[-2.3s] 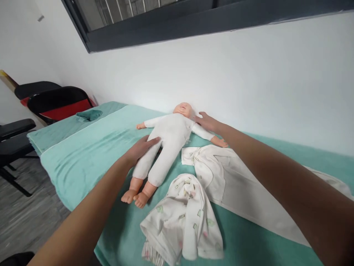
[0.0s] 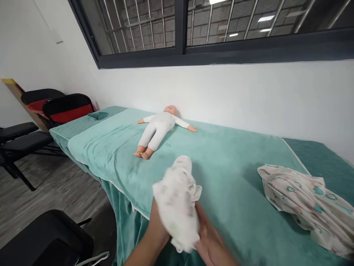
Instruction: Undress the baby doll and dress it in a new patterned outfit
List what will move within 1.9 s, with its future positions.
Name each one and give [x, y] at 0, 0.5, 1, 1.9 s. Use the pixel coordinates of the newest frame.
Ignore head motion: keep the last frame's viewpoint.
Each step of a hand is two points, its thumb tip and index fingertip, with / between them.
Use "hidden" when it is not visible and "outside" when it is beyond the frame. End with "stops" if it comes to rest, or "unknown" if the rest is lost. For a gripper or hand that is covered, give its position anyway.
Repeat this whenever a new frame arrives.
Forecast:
white baby clothes with green and pink print: [179, 195] [196, 210] [185, 194] [197, 191]

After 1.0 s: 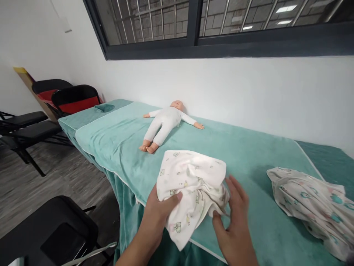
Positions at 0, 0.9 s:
white baby clothes with green and pink print: [191, 192] [203, 190]
left hand: [184, 190]/[174, 172] [204, 188]/[200, 170]
right hand: [213, 204]/[224, 180] [215, 185]/[216, 171]

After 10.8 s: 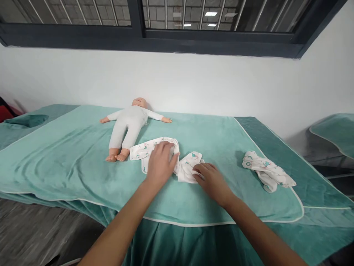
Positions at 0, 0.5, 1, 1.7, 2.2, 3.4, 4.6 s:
white baby shirt with teal print: [176, 160] [200, 165] [210, 174] [212, 179] [209, 161] [198, 167] [192, 158]
left hand: [168, 148]/[165, 140] [154, 136]/[155, 134] [169, 136]/[170, 130] [180, 150]/[184, 146] [153, 131]/[159, 124] [175, 152]/[179, 148] [184, 145]/[179, 133]
right hand: [196, 174]/[194, 175] [242, 158]/[242, 154] [230, 172]/[231, 157] [211, 146]/[199, 145] [267, 138]/[251, 127] [208, 154]/[204, 147] [192, 149]/[198, 142]

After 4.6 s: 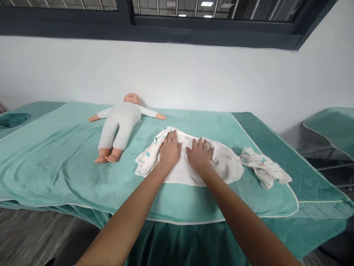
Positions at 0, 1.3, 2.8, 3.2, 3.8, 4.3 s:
white baby shirt with teal print: [187, 158] [184, 147] stops
left hand: [179, 143]/[174, 131] [174, 133]/[170, 120] [177, 135]/[173, 126] [177, 133]/[172, 121] stops
right hand: [188, 147]/[194, 139] [192, 136]/[193, 124] [189, 136]/[194, 127] [194, 135]/[197, 121] [191, 136]/[196, 124] [194, 137]/[197, 123]

